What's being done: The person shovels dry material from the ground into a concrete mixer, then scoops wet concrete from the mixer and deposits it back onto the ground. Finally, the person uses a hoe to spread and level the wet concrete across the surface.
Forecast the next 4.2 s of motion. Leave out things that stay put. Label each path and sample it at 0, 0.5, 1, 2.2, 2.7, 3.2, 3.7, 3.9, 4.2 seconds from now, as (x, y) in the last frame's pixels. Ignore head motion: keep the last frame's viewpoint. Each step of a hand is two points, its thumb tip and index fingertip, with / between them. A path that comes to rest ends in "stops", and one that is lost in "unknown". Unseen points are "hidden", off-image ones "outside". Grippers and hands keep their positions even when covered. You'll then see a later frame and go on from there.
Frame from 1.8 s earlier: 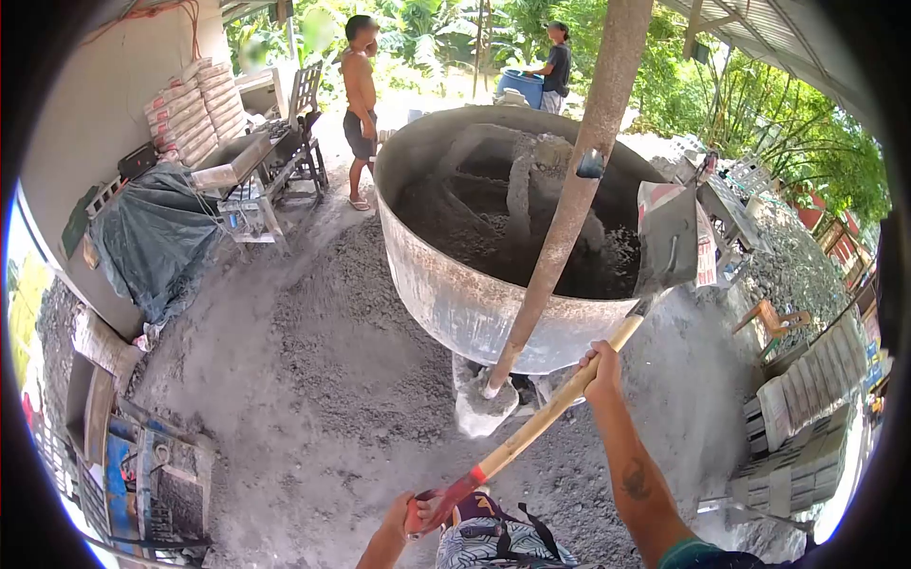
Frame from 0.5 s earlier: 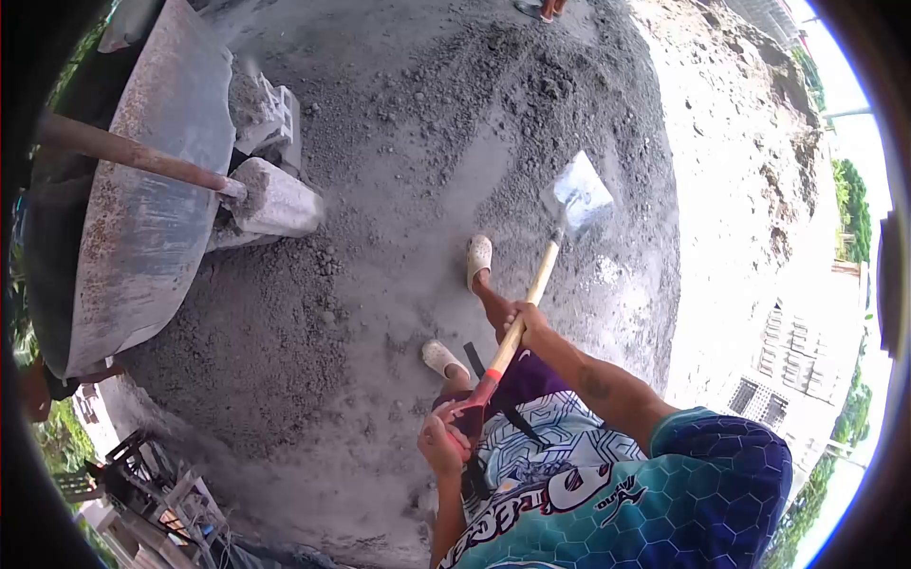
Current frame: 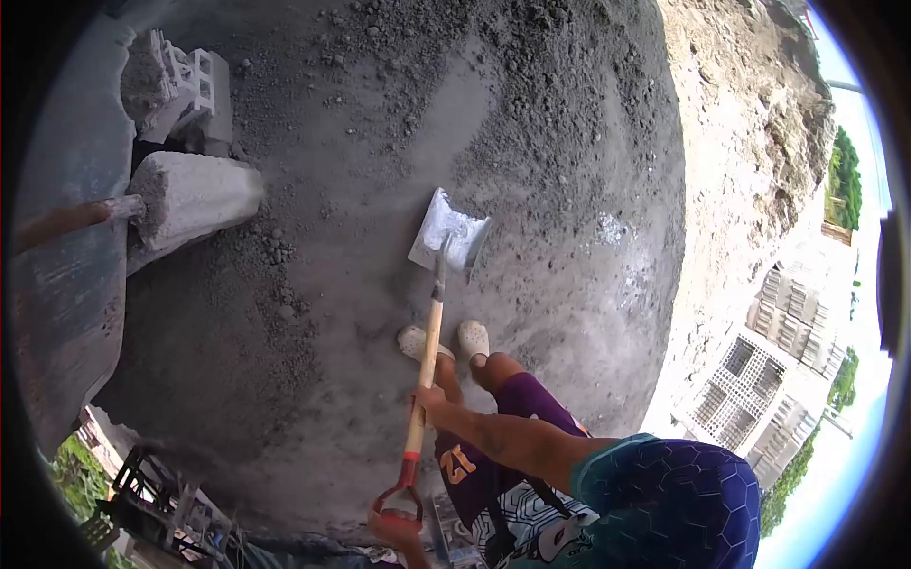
wooden shovel with red D-grip: (431, 349) (559, 37) (504, 26) hidden (66, 134) (718, 233) (614, 368) (569, 358) (627, 238)
left hand: (370, 510)/(381, 497) (540, 35)/(540, 46) (414, 27)/(423, 39) (214, 395)/(220, 381) (384, 481)/(396, 471) (599, 496)/(603, 492) (580, 507)/(584, 510) (558, 494)/(567, 494) (634, 345)/(644, 347)
right hand: (412, 386)/(417, 388) (539, 50)/(542, 52) (507, 24)/(510, 27) unknown

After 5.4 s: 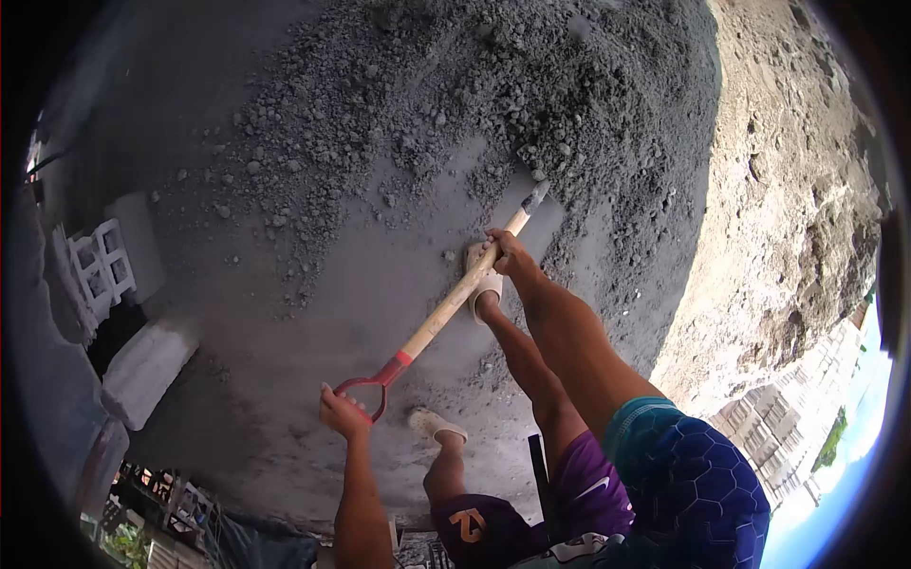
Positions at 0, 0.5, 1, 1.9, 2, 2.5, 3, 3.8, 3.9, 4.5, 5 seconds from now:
wooden shovel with red D-grip: (470, 282) (379, 512) outside outside outside outside (214, 491) (189, 224) (253, 180) (237, 172) (161, 411)
left hand: (324, 385)/(340, 393) outside outside outside outside outside (200, 561)/(207, 566) (118, 342)/(127, 357) (173, 326)/(180, 337) (127, 323)/(138, 332) (147, 503)/(155, 511)
right hand: (485, 230)/(490, 236) (405, 441)/(411, 445) (151, 533)/(154, 533) outside outside outside (216, 491)/(222, 494) (243, 181)/(248, 185) (261, 186)/(276, 189) (277, 119)/(281, 123) (182, 328)/(189, 330)

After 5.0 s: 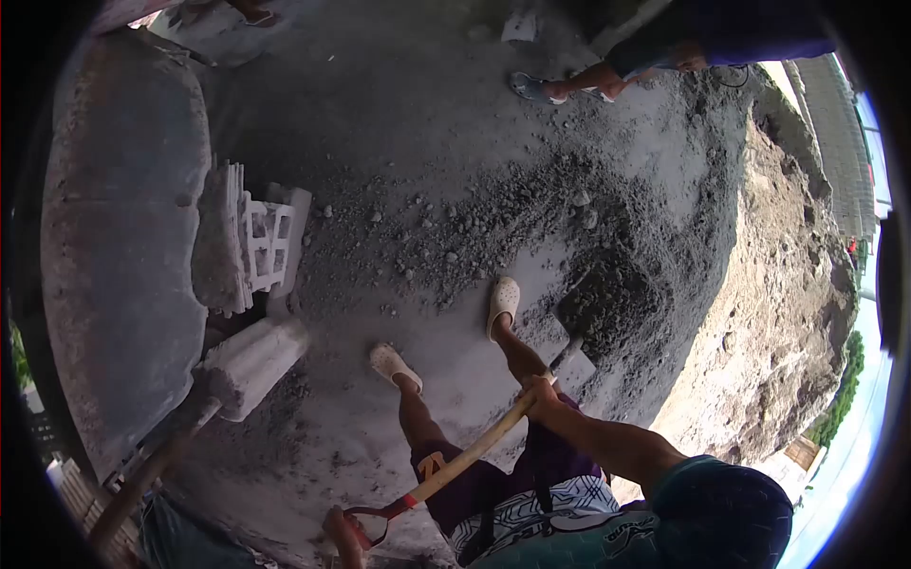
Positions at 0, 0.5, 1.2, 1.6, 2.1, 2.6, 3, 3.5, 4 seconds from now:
wooden shovel with red D-grip: (505, 424) (265, 528) (283, 518) (506, 496) (651, 323) (587, 344) (630, 338) (598, 343) (612, 353)
left hand: (335, 508)/(345, 516) (310, 566)/outside (247, 565)/(270, 568) outside (501, 480)/(523, 492) (503, 482)/(535, 485) (517, 504)/(531, 503) (506, 474)/(536, 482) (499, 475)/(528, 478)
right hand: (525, 380)/(529, 382) (213, 531)/(227, 536) outside (556, 439)/(547, 439) (659, 283)/(654, 288) (581, 312)/(578, 320) (632, 310)/(630, 316) (596, 309)/(600, 318) (612, 320)/(609, 328)

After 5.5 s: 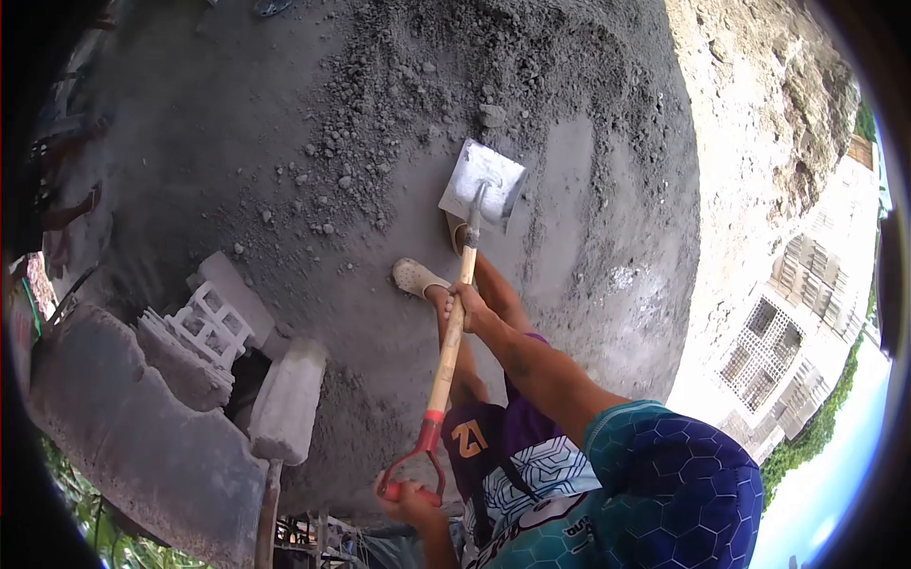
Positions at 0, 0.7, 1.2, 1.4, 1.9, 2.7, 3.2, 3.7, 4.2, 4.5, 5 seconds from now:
wooden shovel with red D-grip: (455, 320) (497, 279) (496, 410) (589, 427) (696, 522) (580, 530) outside outside (634, 546) (679, 552) (684, 450)
fist-sized gray rock: (491, 115) (584, 78) (645, 224) (671, 299) (715, 532) hidden hidden hidden hidden hidden hidden
left hand: (409, 483)/(382, 476) (389, 448)/(376, 441) (411, 526)/(399, 521) (528, 511)/(516, 506) (698, 556)/(700, 549) (640, 490)/(655, 479) outside unknown
right hand: (450, 286)/(450, 290) (487, 265)/(486, 271) (476, 419)/(476, 422) (580, 424)/(575, 426) (701, 490)/(698, 490) (579, 525)/(578, 524) (516, 551)/(513, 548) (588, 548)/(583, 544) (634, 552)/(628, 545) outside/(669, 559) (689, 498)/(683, 501)

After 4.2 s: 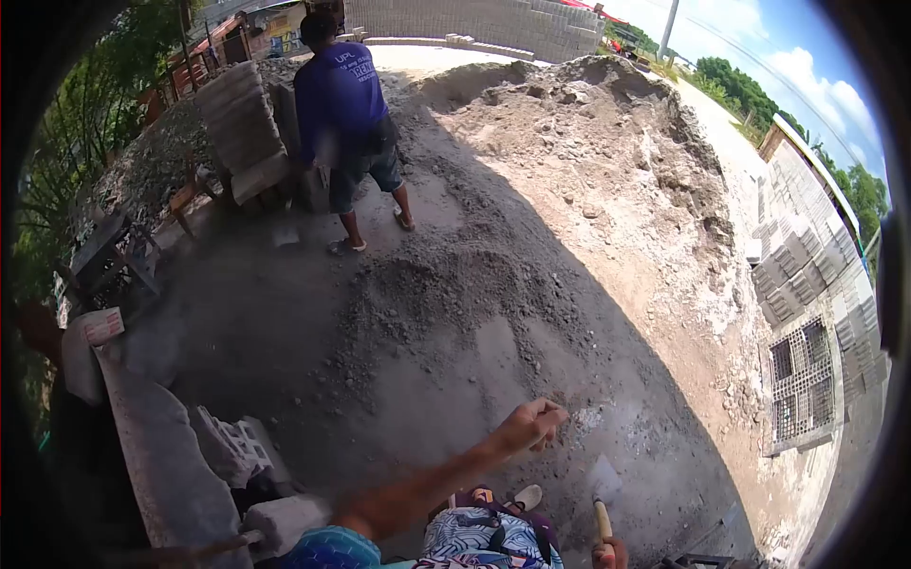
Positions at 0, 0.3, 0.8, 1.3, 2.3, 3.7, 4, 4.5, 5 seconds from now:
wooden shovel with red D-grip: (605, 523) (614, 450) (641, 442) (629, 449) (538, 318) (403, 318) (199, 307) (186, 474) (338, 464)
left hand: (563, 413)/(562, 417) (597, 450)/(588, 460) (617, 439)/(616, 440) (631, 460)/(629, 462) (535, 314)/(534, 314) (413, 309)/(413, 314) (178, 289)/(181, 298) (175, 455)/(184, 459) (334, 437)/(330, 440)
right hand: (609, 530)/(601, 531) (655, 495)/(645, 490) (719, 487)/(710, 494) (691, 493)/(687, 497) (573, 362)/(567, 365) (563, 373)/(553, 388) (372, 283)/(370, 304) (330, 441)/(338, 415) (498, 488)/(484, 519)

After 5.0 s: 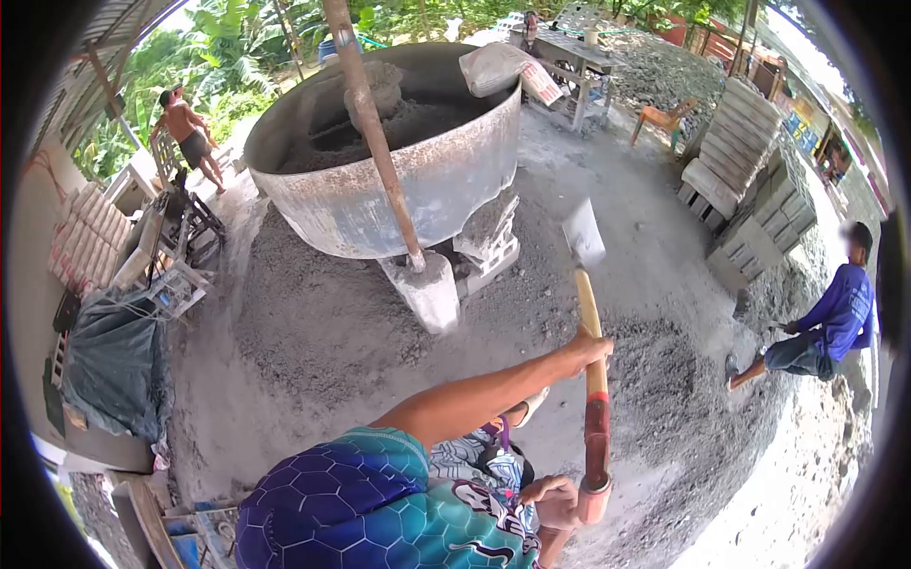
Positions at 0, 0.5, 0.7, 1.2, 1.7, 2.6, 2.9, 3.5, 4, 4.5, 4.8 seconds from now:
wooden shovel with red D-grip: (594, 349) (558, 539) outside (590, 428) (515, 299) (619, 327) (621, 335) (607, 341) (491, 173) (586, 357) (585, 367)
left hand: (609, 341)/(601, 337) (589, 481)/(578, 496) (567, 352)/(572, 380) (528, 303)/(515, 321) (414, 276)/(414, 287) (567, 309)/(565, 314) (583, 295)/(581, 303) (477, 403)/(486, 411) (458, 296)/(466, 296) (430, 429)/(440, 443) (491, 360)/(492, 368)
right hand: (590, 499)/(546, 491) outside/(560, 562) outside (651, 486)/(646, 492) (529, 303)/(529, 306) (636, 329)/(638, 330) (631, 348)/(632, 348) (611, 330)/(614, 335) (484, 154)/(489, 159) (598, 334)/(602, 340) (623, 367)/(628, 371)

